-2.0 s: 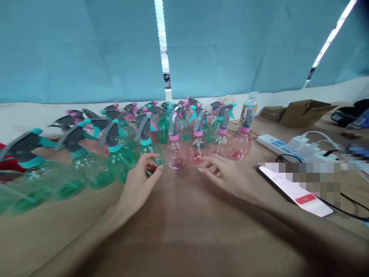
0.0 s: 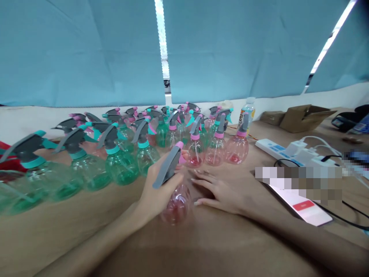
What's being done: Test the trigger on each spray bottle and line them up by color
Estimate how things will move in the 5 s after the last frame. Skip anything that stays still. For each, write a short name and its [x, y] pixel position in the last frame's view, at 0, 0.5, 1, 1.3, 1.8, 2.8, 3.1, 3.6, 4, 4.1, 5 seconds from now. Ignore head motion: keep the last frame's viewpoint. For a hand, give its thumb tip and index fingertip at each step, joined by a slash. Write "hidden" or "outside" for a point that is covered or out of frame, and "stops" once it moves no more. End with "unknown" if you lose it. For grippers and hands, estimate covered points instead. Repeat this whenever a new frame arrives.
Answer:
pink spray bottle with grey trigger head: [175, 194] [174, 191] [176, 188] [177, 186] [178, 187] [174, 186] stops
left hand: [180, 173]/[184, 162] [179, 173]/[181, 173] [180, 171]/[182, 166] [182, 171]/[181, 162] [182, 171]/[181, 165] [182, 172]/[181, 168] [182, 173]/[182, 170] [178, 173]/[183, 171] [181, 172]/[183, 160] [184, 172]/[184, 153] [182, 173]/[184, 149]

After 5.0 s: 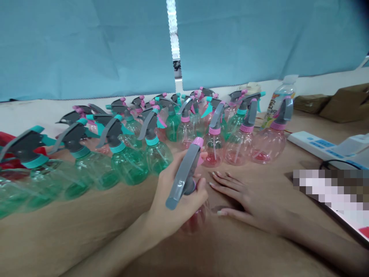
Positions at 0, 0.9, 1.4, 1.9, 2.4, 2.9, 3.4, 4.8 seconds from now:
left hand: [202, 180]/[204, 147] [198, 179]/[203, 174] [197, 176]/[199, 145] [196, 176]/[196, 142] [196, 175]/[198, 148] [194, 178]/[198, 159] [196, 176]/[199, 155] [197, 176]/[197, 147]

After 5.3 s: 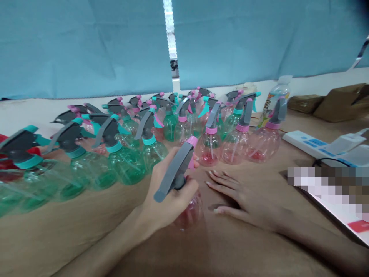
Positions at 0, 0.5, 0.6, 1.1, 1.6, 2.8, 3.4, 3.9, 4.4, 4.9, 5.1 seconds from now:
pink spray bottle with grey trigger head: [185, 196] [185, 196] [185, 196] [188, 202] [186, 172] [183, 142] stops
pink spray bottle with grey trigger head: [210, 144] [210, 144] [210, 144] [210, 144] [210, 144] [210, 144] [210, 145] [227, 182] [233, 226] [208, 210] [200, 200]

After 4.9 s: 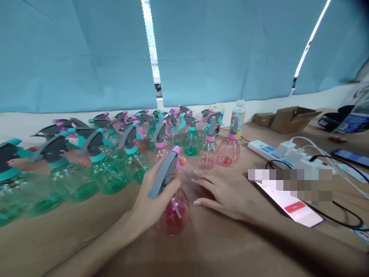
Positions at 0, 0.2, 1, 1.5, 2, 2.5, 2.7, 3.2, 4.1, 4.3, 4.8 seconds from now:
pink spray bottle with grey trigger head: [172, 200] [168, 194] [170, 187] [169, 185] [168, 185] [167, 184] stops
left hand: [178, 176]/[185, 161] [174, 172]/[180, 156] [179, 169]/[184, 155] stops
right hand: [195, 204]/[191, 182] [193, 205]/[190, 182] [197, 190]/[189, 182] stops

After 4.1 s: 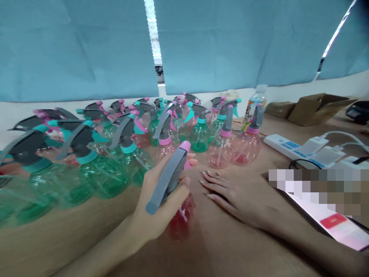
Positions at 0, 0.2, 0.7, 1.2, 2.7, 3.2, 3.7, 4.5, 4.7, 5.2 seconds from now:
left hand: [188, 179]/[195, 161] [188, 180]/[195, 160] [184, 184]/[191, 171] unknown

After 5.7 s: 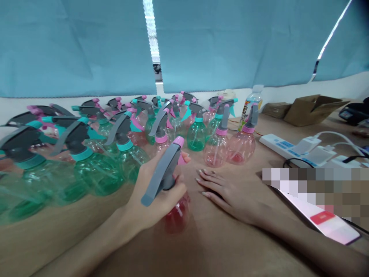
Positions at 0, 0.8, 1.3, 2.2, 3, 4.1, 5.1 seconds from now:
pink spray bottle with grey trigger head: [174, 199] [190, 191] [199, 187] [193, 154] [191, 147] stops
right hand: [205, 196]/[196, 180] [205, 195]/[196, 181] [209, 228]/[208, 176] [187, 165]/[200, 147] [201, 160]/[208, 140] [216, 145]/[224, 134] [219, 147]/[226, 133]

